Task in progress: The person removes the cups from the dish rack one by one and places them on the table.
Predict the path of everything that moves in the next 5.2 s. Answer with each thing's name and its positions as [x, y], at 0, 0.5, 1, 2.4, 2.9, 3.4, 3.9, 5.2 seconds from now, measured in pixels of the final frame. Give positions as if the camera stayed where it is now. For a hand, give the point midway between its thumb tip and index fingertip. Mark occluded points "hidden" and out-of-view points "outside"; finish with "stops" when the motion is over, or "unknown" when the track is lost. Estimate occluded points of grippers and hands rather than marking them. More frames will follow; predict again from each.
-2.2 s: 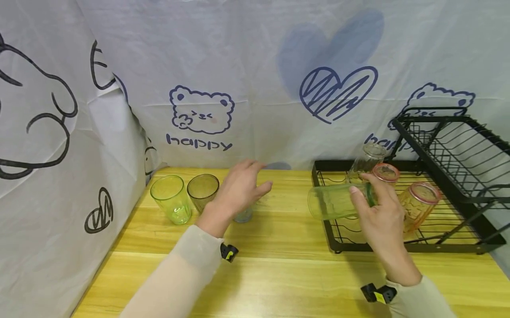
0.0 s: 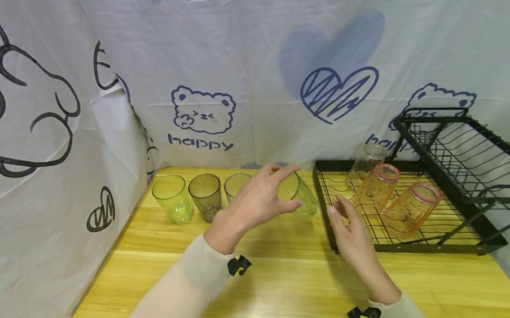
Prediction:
green translucent cup: [298, 193] [284, 194] [280, 197] stops
left hand: [297, 183] [289, 179] [286, 183] stops
right hand: [326, 197] [325, 223] [322, 230] [322, 230] [322, 231] [322, 230] [323, 230] [374, 188]

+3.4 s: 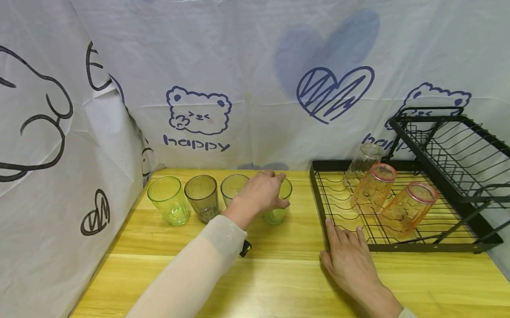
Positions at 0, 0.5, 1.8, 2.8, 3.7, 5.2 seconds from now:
pink translucent cup: [408, 209] [408, 209] [408, 209] [401, 211] [388, 215] [320, 221]
right hand: [320, 231] [320, 231] [371, 188] [397, 183] [379, 185] [339, 197]

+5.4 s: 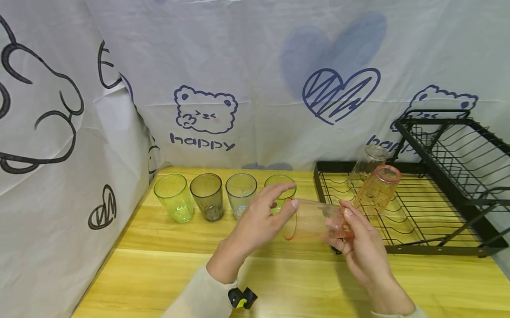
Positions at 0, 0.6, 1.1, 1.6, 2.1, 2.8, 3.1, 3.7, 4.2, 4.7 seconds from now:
pink translucent cup: [317, 220] [308, 229] [293, 237] [214, 236] [165, 237] stops
left hand: [294, 190] [303, 216] [288, 222] [220, 224] [176, 224] [171, 221] stops
right hand: [335, 201] [317, 216] [300, 229] [328, 222] [323, 236] [324, 236] [324, 236] [324, 235] [325, 236] [325, 227]

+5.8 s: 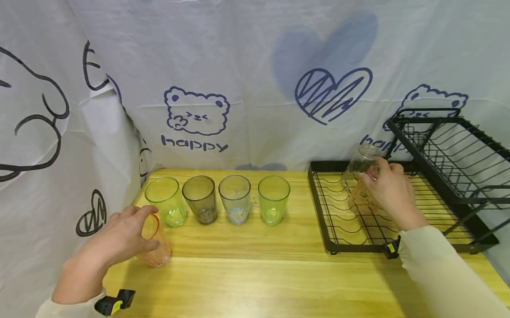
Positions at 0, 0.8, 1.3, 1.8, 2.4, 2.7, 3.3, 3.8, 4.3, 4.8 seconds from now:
pink translucent cup: [367, 191] [368, 191] [368, 192] [363, 192] [356, 197] [352, 201] [344, 210] [329, 216] [318, 220] [307, 223]
left hand: [162, 222] [163, 219] [175, 216] [253, 194] [306, 190] [314, 186] [319, 191] [313, 194] [307, 202] [302, 210]
right hand: [361, 164] [362, 167] [363, 164] [365, 166] [362, 171] [360, 175] [355, 186] [345, 196] [330, 204] [316, 211]

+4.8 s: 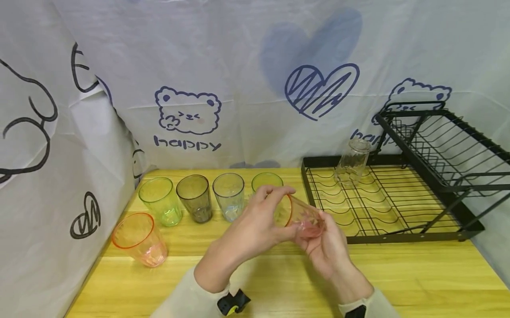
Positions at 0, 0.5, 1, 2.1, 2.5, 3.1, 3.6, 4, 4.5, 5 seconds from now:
pink translucent cup: [300, 217] [278, 220] [216, 228] [190, 238] stops
left hand: [294, 205] [274, 207] [223, 214] [200, 226] [199, 228] stops
right hand: [308, 206] [300, 207] [312, 217] [313, 228] unknown

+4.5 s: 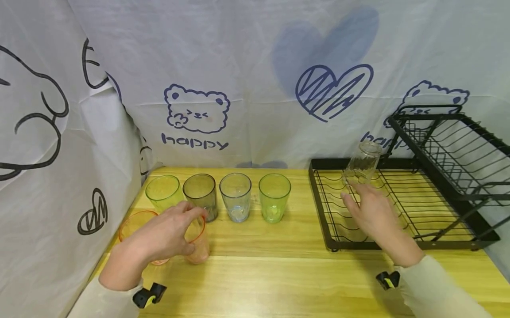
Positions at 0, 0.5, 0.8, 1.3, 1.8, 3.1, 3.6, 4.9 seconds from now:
clear glass cup: [363, 163] [363, 163] [360, 163] [358, 163] [357, 163] [350, 182] [342, 195] [301, 219]
left hand: [204, 230] [204, 230] [204, 230] [205, 231] [203, 230] [205, 232] [212, 218] [292, 211]
right hand: [340, 186] [359, 146] [358, 141] [352, 144] [352, 145] [344, 155] [340, 166] [317, 201]

